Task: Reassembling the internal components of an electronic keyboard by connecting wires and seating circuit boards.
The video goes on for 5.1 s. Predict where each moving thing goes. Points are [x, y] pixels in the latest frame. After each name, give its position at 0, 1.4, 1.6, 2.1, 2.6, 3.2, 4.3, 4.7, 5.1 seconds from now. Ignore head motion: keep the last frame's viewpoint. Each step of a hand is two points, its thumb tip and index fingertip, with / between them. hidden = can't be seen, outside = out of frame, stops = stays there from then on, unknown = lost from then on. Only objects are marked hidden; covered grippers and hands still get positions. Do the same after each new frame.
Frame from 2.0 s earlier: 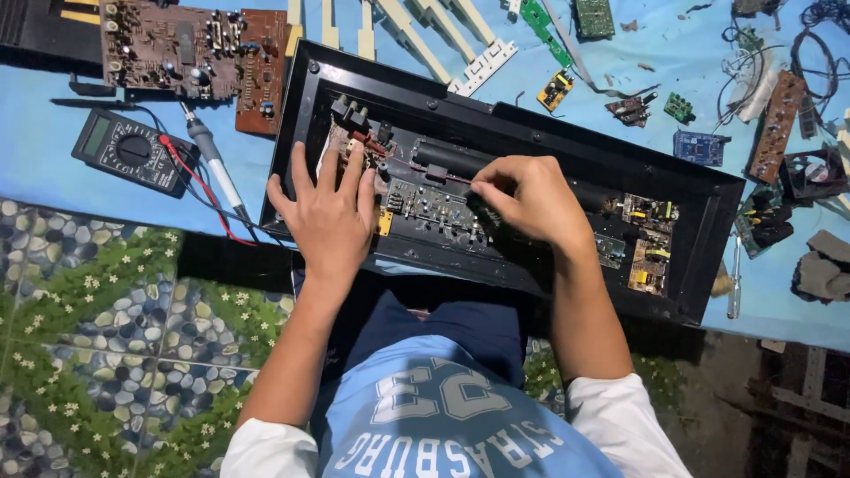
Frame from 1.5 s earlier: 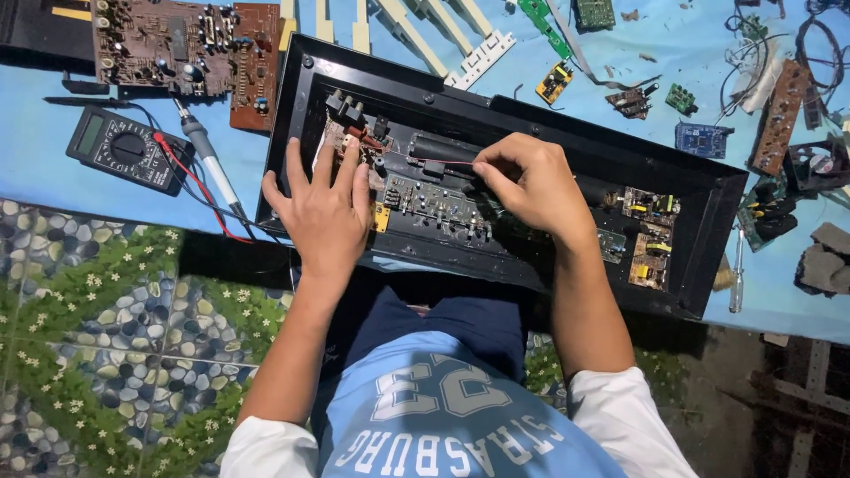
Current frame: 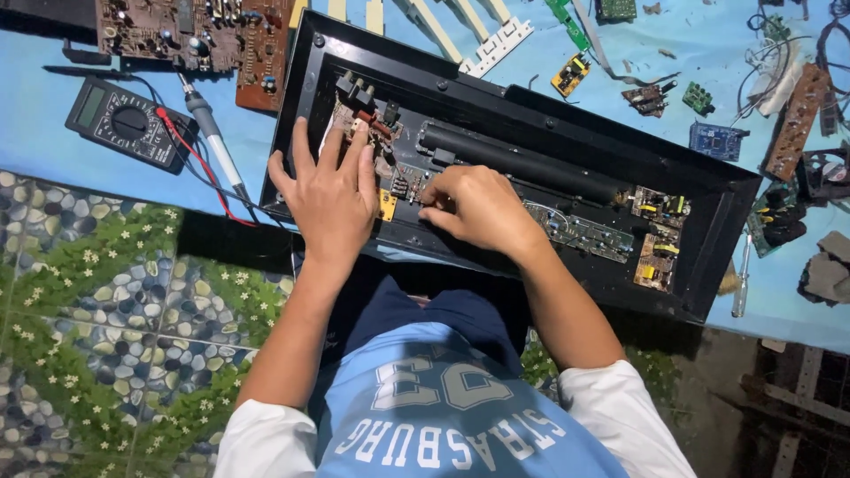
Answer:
left hand: [368, 147]/[367, 127] [368, 151]/[366, 128] [362, 158]/[349, 110] [419, 216]/[429, 195] [425, 222]/[428, 204] [422, 226]/[426, 207] [413, 201]/[417, 198] [409, 197]/[414, 192] [397, 201]/[399, 193]
right hand: [431, 215]/[431, 206] [446, 162]/[439, 159] [446, 167]/[441, 162] [448, 172]/[440, 165] [447, 176]/[441, 171] [447, 182]/[439, 176] [432, 197]/[426, 189] [431, 186]/[426, 184] [443, 169]/[441, 167]

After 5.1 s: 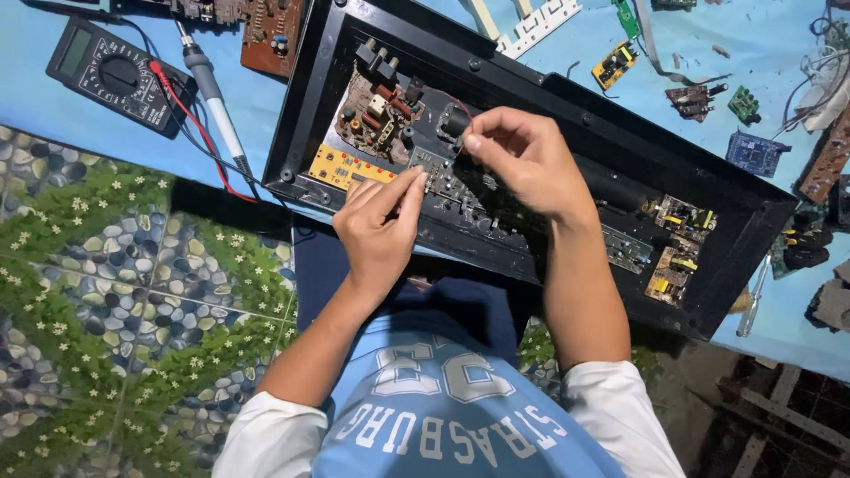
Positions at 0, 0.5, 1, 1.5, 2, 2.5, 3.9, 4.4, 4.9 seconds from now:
thin red wire: [454, 105] [440, 129] [433, 131] [431, 133] [432, 138] [435, 135] [442, 146] [455, 145] [451, 152]
left hand: [416, 177]/[419, 168] [435, 188]/[438, 171] [430, 192]/[435, 175] [431, 194]/[435, 178] [429, 194]/[436, 178] [433, 192]/[437, 180] [434, 186]/[423, 155] [453, 138]/[445, 142] [446, 149]/[449, 147]
right hand: [468, 144]/[467, 142] [471, 160]/[469, 157] [464, 167]/[458, 163] [463, 165]/[457, 161] [461, 168]/[455, 164] [461, 169]/[458, 164] [484, 158]/[479, 158] [474, 157]/[466, 148] [471, 163]/[463, 155]

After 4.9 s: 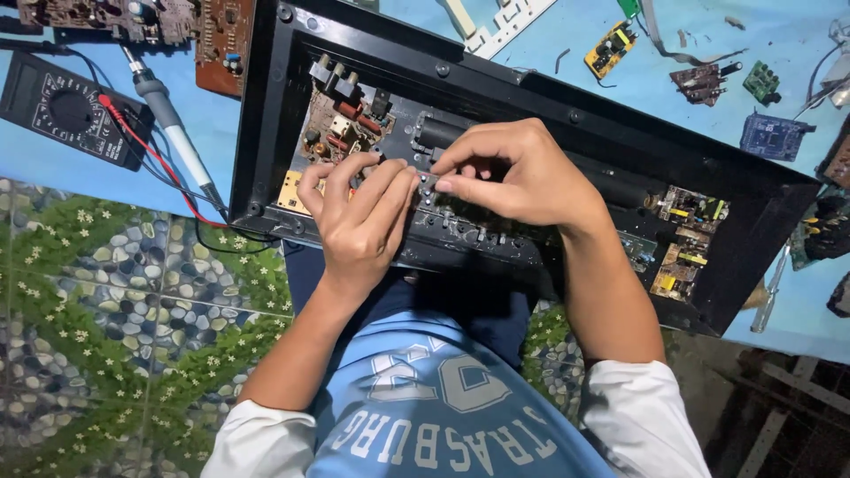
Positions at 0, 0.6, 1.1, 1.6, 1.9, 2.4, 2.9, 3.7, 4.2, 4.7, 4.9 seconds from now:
right hand: [448, 183]/[438, 174] [443, 173]/[440, 173] [440, 169]/[442, 176] [439, 177]/[448, 184] [437, 175]/[443, 179] [445, 159]/[441, 151] [436, 173]/[434, 170] [440, 162]/[447, 180] [432, 169]/[428, 159] [430, 169]/[428, 155] [434, 166]/[430, 165]

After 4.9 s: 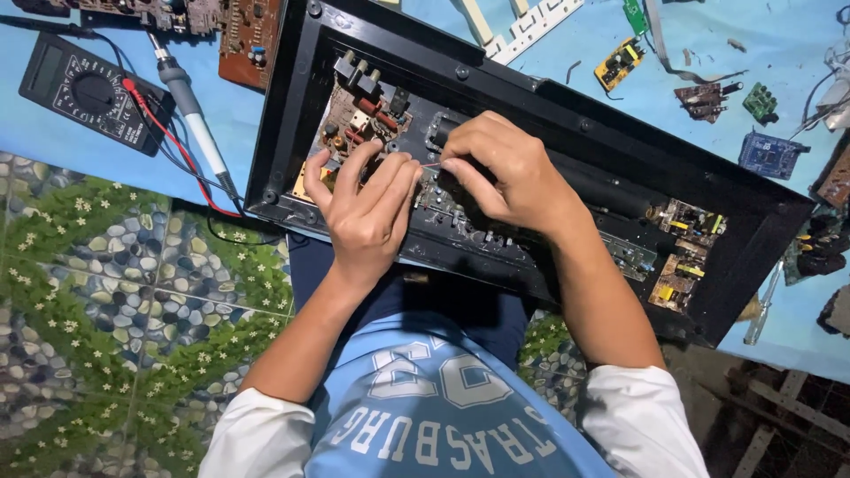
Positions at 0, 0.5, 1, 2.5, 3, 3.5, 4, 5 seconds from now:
left hand: [419, 164]/[422, 160] [420, 165]/[422, 161] [419, 166]/[423, 163] [427, 193]/[426, 192] [428, 193]/[426, 194] [419, 191]/[427, 184] [420, 194]/[425, 187] [421, 187]/[424, 186]
right hand: [449, 160]/[445, 159] [444, 156]/[447, 161] [479, 134]/[486, 166] [486, 122]/[492, 126] [482, 126]/[491, 129] stops

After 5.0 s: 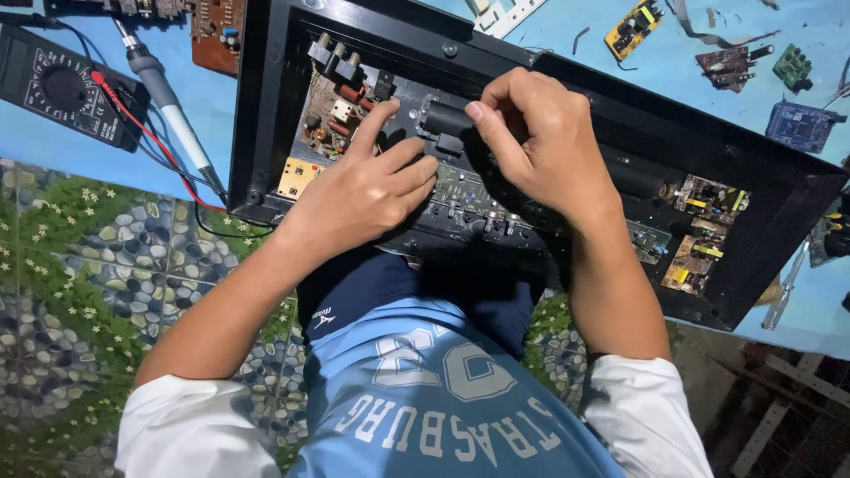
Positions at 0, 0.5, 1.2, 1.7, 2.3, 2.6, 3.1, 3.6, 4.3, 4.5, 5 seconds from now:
thin red wire: hidden hidden [432, 151] hidden hidden hidden hidden [465, 134] [490, 151] stops
left hand: [417, 170]/[420, 169] [422, 169]/[421, 166] [427, 154]/[434, 147] [423, 147]/[429, 136] [402, 132]/[411, 98] [402, 120]/[414, 84] [417, 120]/[425, 108] [418, 162]/[423, 159] [425, 157]/[427, 161] [421, 154]/[424, 156] [420, 147]/[424, 152]
right hand: [480, 107]/[491, 110] [478, 105]/[491, 109] [448, 159]/[444, 154] [443, 152]/[440, 148] [436, 124]/[435, 108] [437, 106]/[438, 96] [444, 118]/[449, 116] [512, 151]/[504, 125] [547, 186]/[545, 160] stops

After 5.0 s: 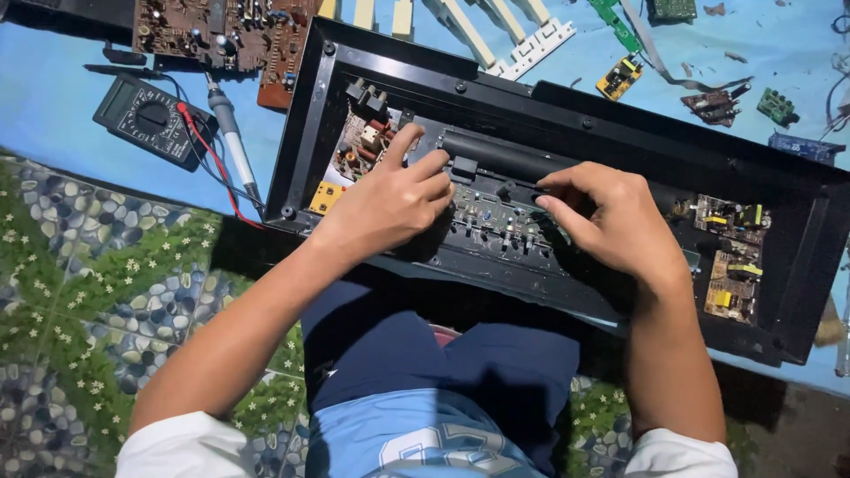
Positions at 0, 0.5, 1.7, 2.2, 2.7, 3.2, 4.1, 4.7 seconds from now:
thin red wire: [499, 179] [495, 192] [491, 196] stops
left hand: [443, 180]/[447, 185] [446, 182]/[450, 186] [435, 198]/[436, 200] [429, 193]/[434, 191] [426, 193]/[429, 192] [430, 201]/[434, 202] [423, 197]/[428, 198] [420, 196]/[425, 201]
right hand: [551, 204]/[546, 184] [542, 208]/[533, 191] [529, 213]/[527, 194] stops

